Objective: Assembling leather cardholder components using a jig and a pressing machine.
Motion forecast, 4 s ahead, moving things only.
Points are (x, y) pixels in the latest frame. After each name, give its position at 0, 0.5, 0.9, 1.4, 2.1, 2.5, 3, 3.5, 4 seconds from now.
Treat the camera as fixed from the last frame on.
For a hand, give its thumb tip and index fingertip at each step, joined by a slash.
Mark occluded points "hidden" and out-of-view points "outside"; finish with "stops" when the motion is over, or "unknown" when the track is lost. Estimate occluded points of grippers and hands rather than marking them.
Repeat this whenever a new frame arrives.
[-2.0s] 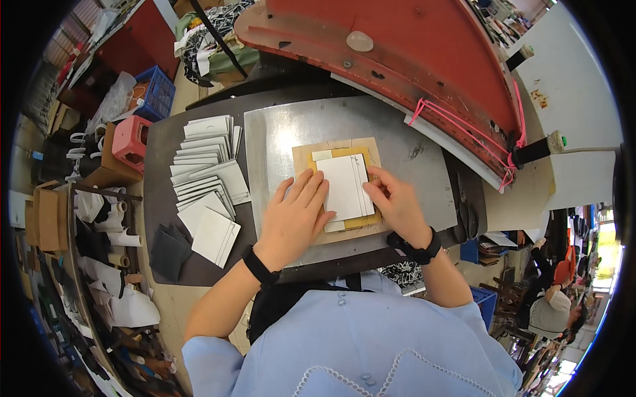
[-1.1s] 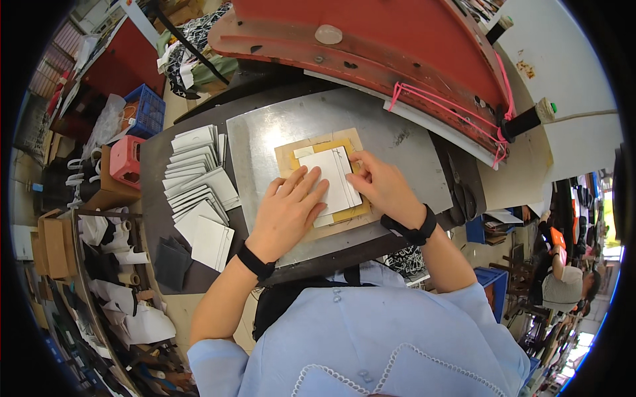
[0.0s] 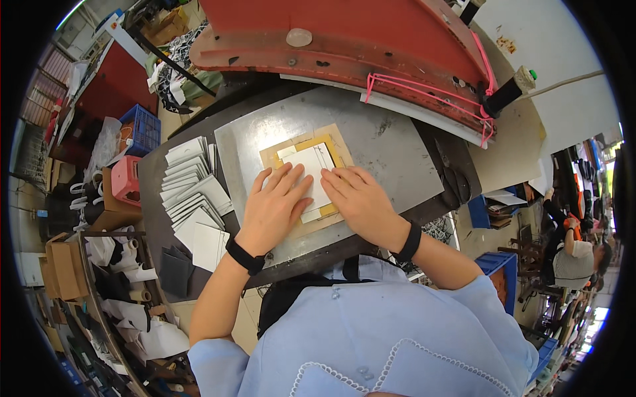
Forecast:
white-backed black leather cardholder panel: (312, 179) (312, 180) (300, 210) stops
red swing-arm press head with handles: (373, 48) (373, 48) (373, 48) (384, 35) (357, 100) (322, 130) (313, 137) (328, 125) (371, 93)
left hand: (305, 201)/(308, 177) (305, 200)/(308, 178) (271, 191)/(267, 165) (292, 269)/(295, 256) (408, 304)/(410, 241) (213, 357)/(251, 290) (212, 319)/(237, 280) (250, 360)/(251, 279) (378, 285)/(379, 239)
right hand: (338, 202)/(328, 180) (331, 197)/(324, 179) (406, 127)/(427, 98) (498, 81)/(504, 75) (547, 120)/(540, 101) (543, 129)/(506, 101) (516, 150)/(490, 144) (535, 125)/(502, 102) (547, 147)/(511, 110)

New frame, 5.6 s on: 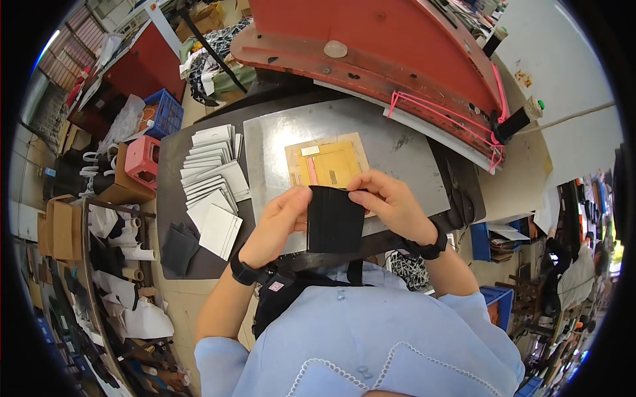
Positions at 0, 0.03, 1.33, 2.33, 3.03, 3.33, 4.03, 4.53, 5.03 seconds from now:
white-backed black leather cardholder panel: (335, 219) (334, 218) (353, 237) (178, 251) stops
white-backed black leather cardholder panel: (220, 232) (220, 232) (220, 232) (220, 232) (233, 222) (313, 216) (336, 179) stops
left hand: (309, 196)/(322, 195) (314, 202)/(324, 194) (352, 230)/(356, 193) (175, 252)/(161, 244) (219, 224)/(218, 223) (294, 213)/(293, 212) (306, 202)/(304, 187) (310, 198)/(312, 178) (310, 193)/(313, 177)
right hand: (355, 195)/(349, 192) (355, 196)/(351, 193) (428, 239)/(423, 231) (289, 244)/(285, 236) (311, 239)/(303, 231) (339, 224)/(335, 220) (356, 174)/(354, 170) stops

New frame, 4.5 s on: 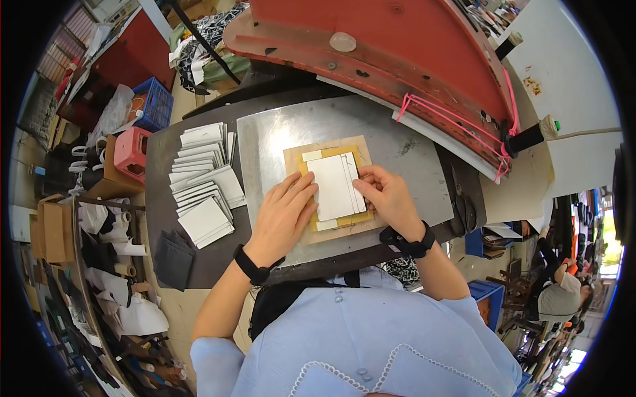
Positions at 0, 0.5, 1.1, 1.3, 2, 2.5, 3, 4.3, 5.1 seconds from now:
white-backed black leather cardholder panel: (336, 187) (336, 185) (336, 185) (336, 186) (335, 186) (335, 187) (333, 186) (328, 198) (328, 198)
red swing-arm press head with handles: (412, 62) (412, 62) (412, 62) (412, 62) (412, 62) (412, 62) (412, 62) (412, 62) (421, 45)
left hand: (311, 207)/(314, 186) (311, 201)/(314, 184) (316, 208)/(313, 185) (316, 210)/(315, 186) (316, 211)/(314, 186) (318, 208)/(320, 181) (322, 207)/(325, 183) (298, 205)/(288, 177) (304, 286)/(306, 278)
right hand: (357, 183)/(356, 178) (359, 182)/(358, 176) (358, 181)/(360, 169) (358, 184)/(360, 172) (356, 186)/(357, 174) (355, 185)/(356, 172) (349, 191)/(346, 180) (411, 195)/(422, 167) (518, 131)/(528, 123)

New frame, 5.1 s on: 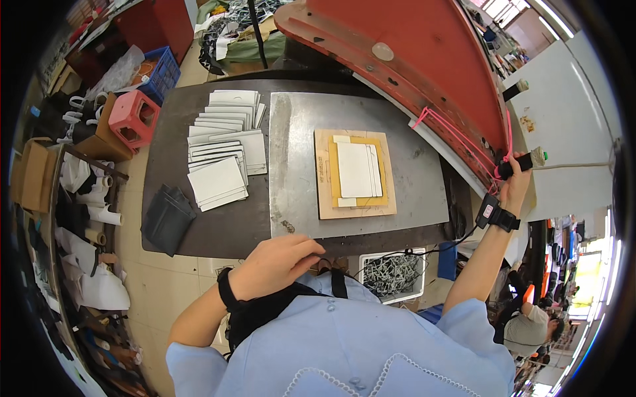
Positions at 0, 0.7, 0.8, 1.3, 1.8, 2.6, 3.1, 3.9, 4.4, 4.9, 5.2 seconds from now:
red swing-arm press head with handles: (437, 71) (438, 121) (428, 119) (388, 118) (412, 114) (430, 81) stops
left hand: (315, 260)/(318, 253) (429, 295)/(457, 236) (446, 300)/(472, 219) (386, 315)/(374, 224) (482, 294)/(497, 210) (338, 204)/(346, 176) (338, 201)/(344, 177) (337, 198)/(341, 178) (339, 199)/(345, 177) (333, 192)/(342, 177) (332, 187)/(339, 178)
right hand: (510, 155)/(519, 151) (497, 236)/(501, 209) (533, 207)/(535, 190) (545, 184)/(525, 159) (548, 168)/(544, 156) (431, 193)/(438, 163) (361, 186)/(362, 154) (374, 178)/(376, 178) stops

